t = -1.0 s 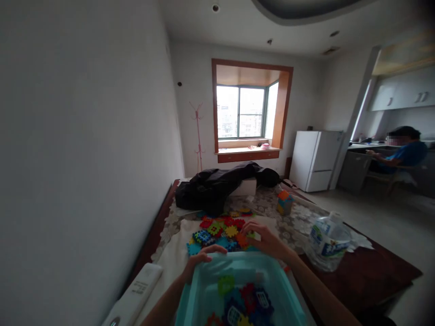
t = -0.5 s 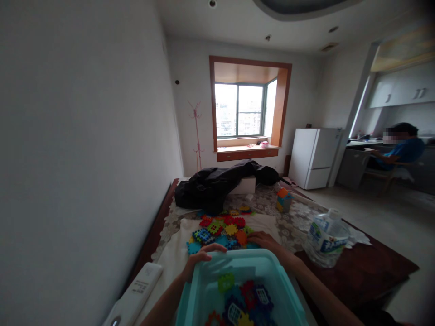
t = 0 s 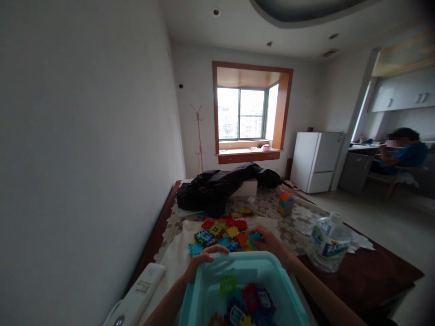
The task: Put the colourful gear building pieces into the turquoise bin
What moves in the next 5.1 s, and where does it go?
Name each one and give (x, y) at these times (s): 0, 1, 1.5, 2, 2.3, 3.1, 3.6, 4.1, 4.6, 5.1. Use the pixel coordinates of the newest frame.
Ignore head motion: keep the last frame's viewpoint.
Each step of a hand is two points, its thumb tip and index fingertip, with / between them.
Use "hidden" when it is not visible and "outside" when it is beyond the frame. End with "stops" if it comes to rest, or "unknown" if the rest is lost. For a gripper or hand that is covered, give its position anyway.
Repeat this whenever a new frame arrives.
orange gear piece: (243, 239) (243, 239) (245, 242) (255, 226) (254, 226) hidden hidden hidden hidden hidden
teal gear piece: (256, 238) (235, 312) stops
green gear piece: hidden hidden hidden hidden hidden hidden (258, 232) (257, 235) (259, 235) (254, 290)
right hand: (252, 243)/(249, 236) (244, 239)/(241, 227) (250, 238)/(246, 234) (259, 224)/(254, 218) (255, 227)/(252, 226) (261, 230)/(252, 230) (258, 228)/(252, 222) (260, 233)/(252, 230) (258, 235)/(259, 233) (251, 231)/(246, 233)

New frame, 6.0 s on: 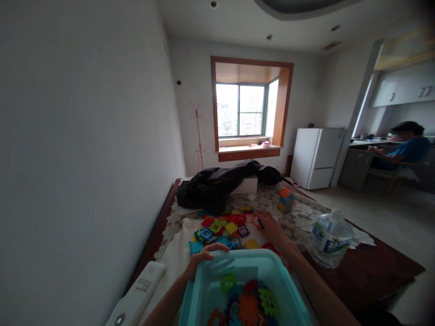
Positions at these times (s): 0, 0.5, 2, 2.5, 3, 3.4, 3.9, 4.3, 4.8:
dark blue gear piece with window: (259, 222) (258, 223) (262, 222) (257, 216) (220, 296) stops
purple gear piece with window: (243, 231) (243, 231) (243, 231) (243, 231) (243, 231) (243, 235) (245, 232) (253, 223) (254, 222)
right hand: (260, 227)/(252, 217) (255, 228)/(251, 220) (258, 222)/(257, 218) (252, 221)/(250, 217) (238, 231)/(238, 230) (240, 241)/(238, 241) (246, 235)/(243, 229) (249, 229)/(250, 224) (254, 219)/(251, 216)

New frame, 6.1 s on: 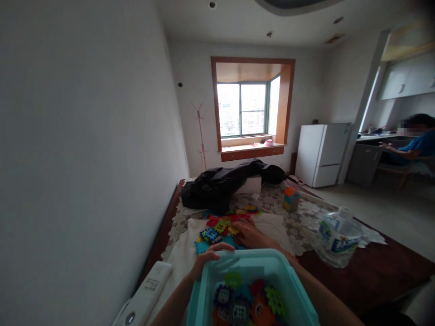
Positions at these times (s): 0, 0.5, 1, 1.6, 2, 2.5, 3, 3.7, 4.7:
yellow gear piece: (233, 229) (239, 218) (248, 216) (250, 220) (252, 288) (252, 288) (252, 288) (252, 288) hidden
purple gear piece with window: (268, 271) outside outside outside outside outside outside outside hidden
green gear piece: hidden (235, 232) (235, 232) (235, 232) (235, 232) (235, 232) (234, 229) (238, 223) (240, 295)
right hand: (241, 237)/(231, 231) (240, 223)/(239, 222) (247, 220)/(247, 215) (252, 222)/(246, 218) (237, 233)/(233, 227) (243, 242)/(244, 238) (243, 234)/(243, 233) (235, 229)/(237, 226) (241, 240)/(238, 236)

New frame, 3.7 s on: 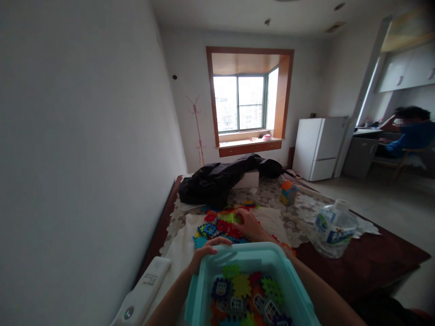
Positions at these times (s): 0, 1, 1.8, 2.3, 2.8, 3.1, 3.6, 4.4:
green gear piece: (235, 217) (236, 285) stops
red gear piece: hidden (232, 227) (238, 217) (239, 220) (234, 229) (240, 225) (241, 229) hidden
right hand: (232, 223)/(235, 220) (239, 233)/(236, 230) (240, 219)/(240, 219) (243, 224)/(239, 223) (244, 231)/(239, 228) (242, 227)/(242, 225) (239, 238)/(237, 233) unknown

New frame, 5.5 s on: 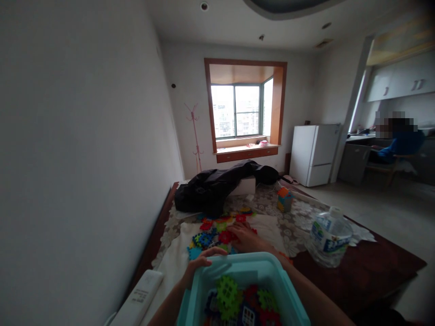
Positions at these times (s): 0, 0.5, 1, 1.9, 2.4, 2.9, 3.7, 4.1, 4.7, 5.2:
red gear piece: (226, 236) (226, 236) (227, 239) (233, 239) (229, 230) (232, 232) (231, 224) (241, 310) stops
left hand: (208, 264)/(221, 256) (208, 265)/(222, 255) (209, 265)/(223, 251) stops
right hand: (234, 244)/(225, 233) (233, 235)/(230, 226) (229, 248)/(224, 241) (236, 248)/(229, 239) (230, 239)/(228, 231) (234, 232)/(232, 227) (232, 235)/(232, 226) (249, 232)/(239, 242) (245, 233)/(244, 224) (248, 239)/(246, 229)

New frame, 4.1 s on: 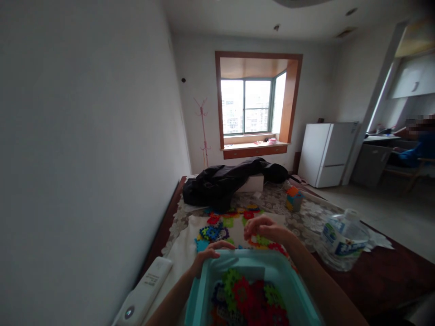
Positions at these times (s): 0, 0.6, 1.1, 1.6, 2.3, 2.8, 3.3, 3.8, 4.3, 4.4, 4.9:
red gear piece: hidden (256, 223) (256, 228) (253, 218) (255, 233) (256, 234) (256, 233) (256, 232) (258, 225) (253, 245) hidden
right hand: (259, 227)/(248, 236) (251, 228)/(251, 220) (254, 235)/(252, 225) (254, 212)/(254, 218) (256, 230)/(253, 227) (259, 229)/(255, 224) (258, 234)/(252, 226) (256, 231)/(255, 229) (254, 220)/(254, 216) (249, 236)/(248, 231) unknown

